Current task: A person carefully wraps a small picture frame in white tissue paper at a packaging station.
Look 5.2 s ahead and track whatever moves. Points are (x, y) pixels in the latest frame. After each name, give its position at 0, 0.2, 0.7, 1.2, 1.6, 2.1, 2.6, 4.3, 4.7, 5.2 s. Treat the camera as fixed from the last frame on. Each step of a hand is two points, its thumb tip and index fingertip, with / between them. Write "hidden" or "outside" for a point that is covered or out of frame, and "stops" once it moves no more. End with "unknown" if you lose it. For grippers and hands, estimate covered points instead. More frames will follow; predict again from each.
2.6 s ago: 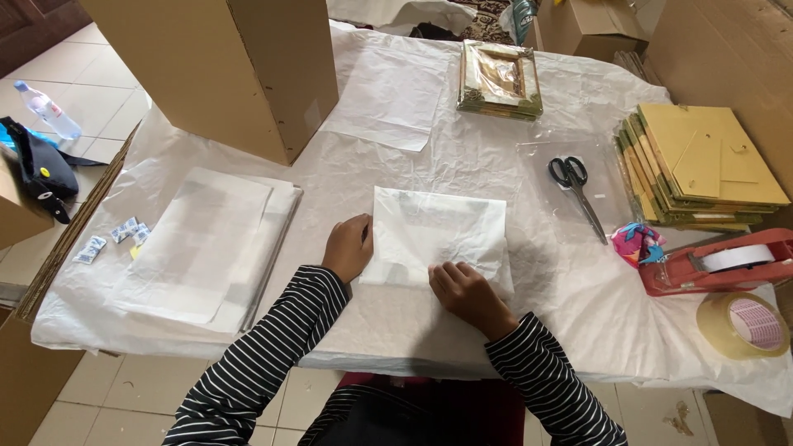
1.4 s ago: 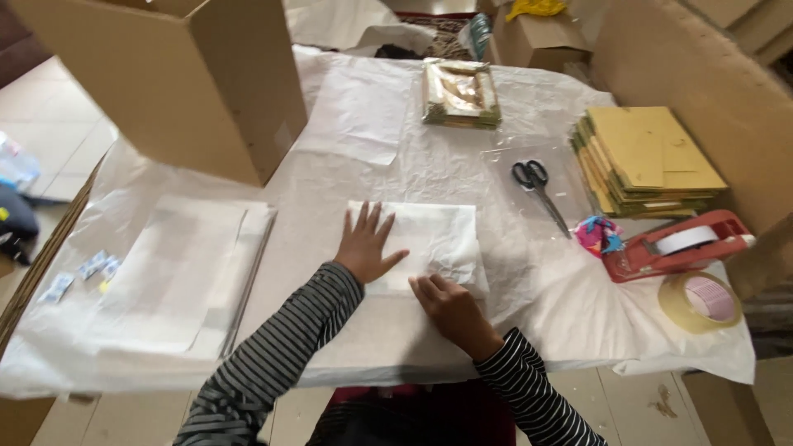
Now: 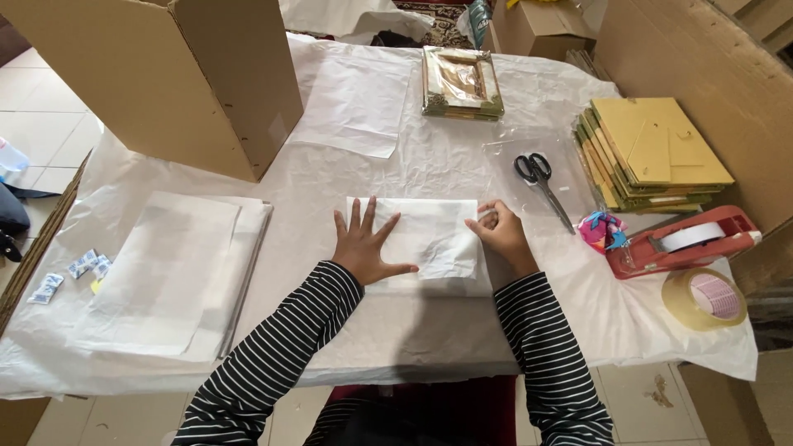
picture frame wrapped in white tissue paper: (416, 245) (417, 247) (417, 247) (401, 240) (401, 243) (421, 247) stops
left hand: (416, 269)/(398, 215) (415, 270)/(398, 215) (417, 275)/(398, 217) (421, 267)/(398, 211) (418, 269)/(395, 213) (422, 272)/(399, 217) (421, 280)/(405, 222) (412, 276)/(404, 230) stops
right hand: (468, 222)/(479, 211) (447, 243)/(469, 204) (387, 188)/(385, 170) (371, 107)/(366, 109) (354, 87)/(348, 90) (426, 197)/(440, 182) (457, 260)/(459, 228) (663, 233)/(672, 235) (665, 241)/(658, 246) (669, 236)/(664, 235)

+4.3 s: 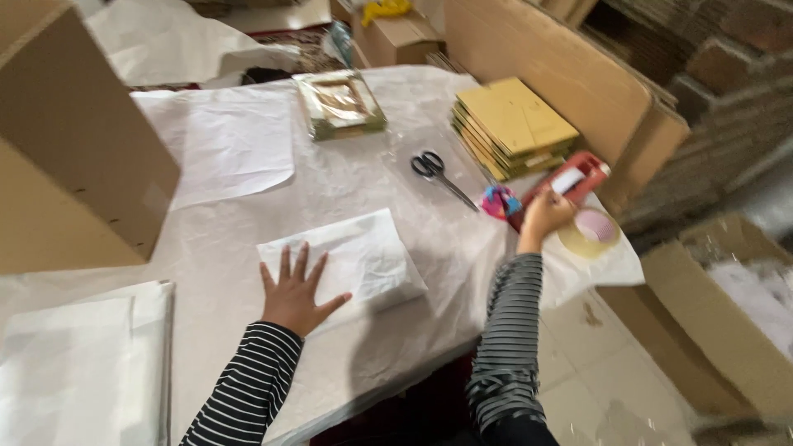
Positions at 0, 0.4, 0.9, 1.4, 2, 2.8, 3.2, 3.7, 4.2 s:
right hand: (544, 181)/(552, 180) (549, 187)/(545, 193) (550, 182)/(547, 182) (540, 186)/(538, 188) (534, 194)/(541, 201) (538, 198)/(533, 206) (537, 201)/(533, 212) (534, 198)/(531, 205) (535, 198)/(532, 204)

